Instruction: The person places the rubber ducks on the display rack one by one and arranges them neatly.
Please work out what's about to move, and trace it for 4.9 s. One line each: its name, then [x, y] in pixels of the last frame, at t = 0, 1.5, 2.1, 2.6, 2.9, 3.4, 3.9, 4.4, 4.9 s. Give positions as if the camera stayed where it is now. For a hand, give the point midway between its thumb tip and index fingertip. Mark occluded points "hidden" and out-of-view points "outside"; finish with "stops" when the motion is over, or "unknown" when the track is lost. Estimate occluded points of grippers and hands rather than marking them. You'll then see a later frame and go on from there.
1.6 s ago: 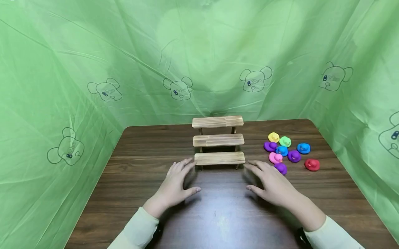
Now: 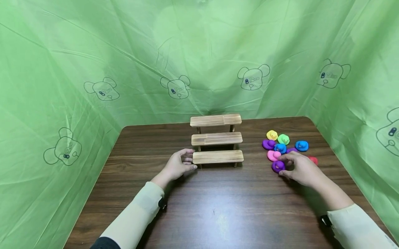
purple rubber duck: [278, 166] [265, 155] [235, 158] [219, 156] [212, 156] [203, 157] stops
right hand: [279, 167] [263, 155] [234, 159] [218, 157] [211, 157] [202, 157] [201, 157] [209, 155] [232, 148]

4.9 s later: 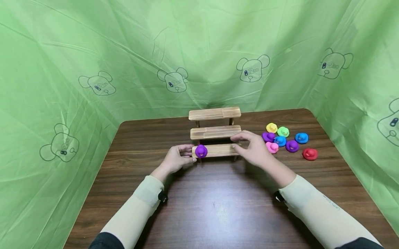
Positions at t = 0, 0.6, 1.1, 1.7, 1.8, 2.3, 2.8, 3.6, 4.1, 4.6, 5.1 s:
yellow rubber duck: [272, 128] [272, 128] [272, 128] [271, 127] [272, 127] [272, 128] [273, 125] [269, 124] [256, 134] [243, 144] [228, 147]
right hand: [231, 143] [268, 125] [279, 124] [275, 125] [275, 125] [273, 127] [274, 124] [270, 122] [256, 133] [243, 143] [227, 147]

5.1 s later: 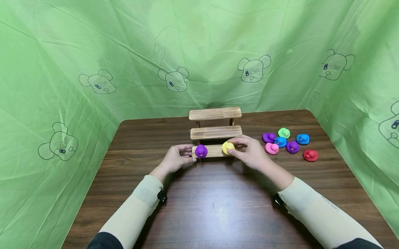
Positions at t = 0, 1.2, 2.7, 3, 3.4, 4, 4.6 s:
yellow rubber duck: [228, 147] [216, 149] stops
right hand: [227, 148] [215, 150] [267, 129] [279, 125] [285, 125] [285, 131] [286, 131]

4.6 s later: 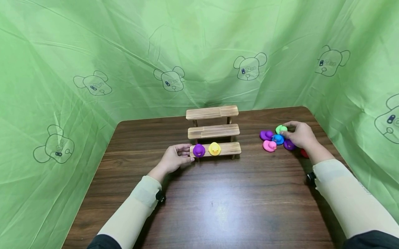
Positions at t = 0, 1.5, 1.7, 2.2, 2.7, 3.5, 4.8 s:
green rubber duck: [281, 129] [253, 136] [251, 138] [240, 145] [235, 147] [230, 148] [230, 148]
right hand: [283, 129] [252, 134] [250, 137] [239, 145] [233, 147] [228, 149] [270, 129]

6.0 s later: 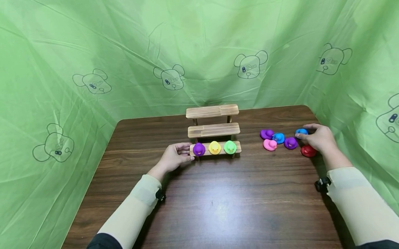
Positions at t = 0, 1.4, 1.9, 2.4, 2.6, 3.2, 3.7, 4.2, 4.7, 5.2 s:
blue rubber duck: [302, 133] [289, 123] [263, 124] [243, 128] [235, 130] [218, 130] [207, 130] [199, 130] stops
right hand: [302, 130] [289, 121] [263, 123] [241, 128] [233, 129] [215, 129] [204, 130] [195, 130] [194, 130] [214, 123]

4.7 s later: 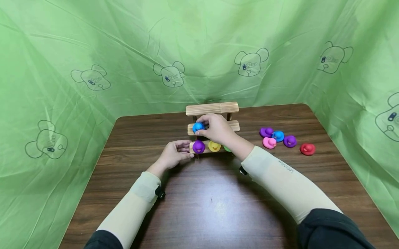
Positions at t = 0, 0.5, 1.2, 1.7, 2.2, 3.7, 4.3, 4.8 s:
red rubber duck: [307, 149] [307, 149] [307, 149] [308, 148] [312, 140] [240, 125] [220, 125] [215, 126]
right hand: [194, 129] [215, 121] [299, 132] [309, 147] [310, 139] [238, 125] [218, 125] [213, 126]

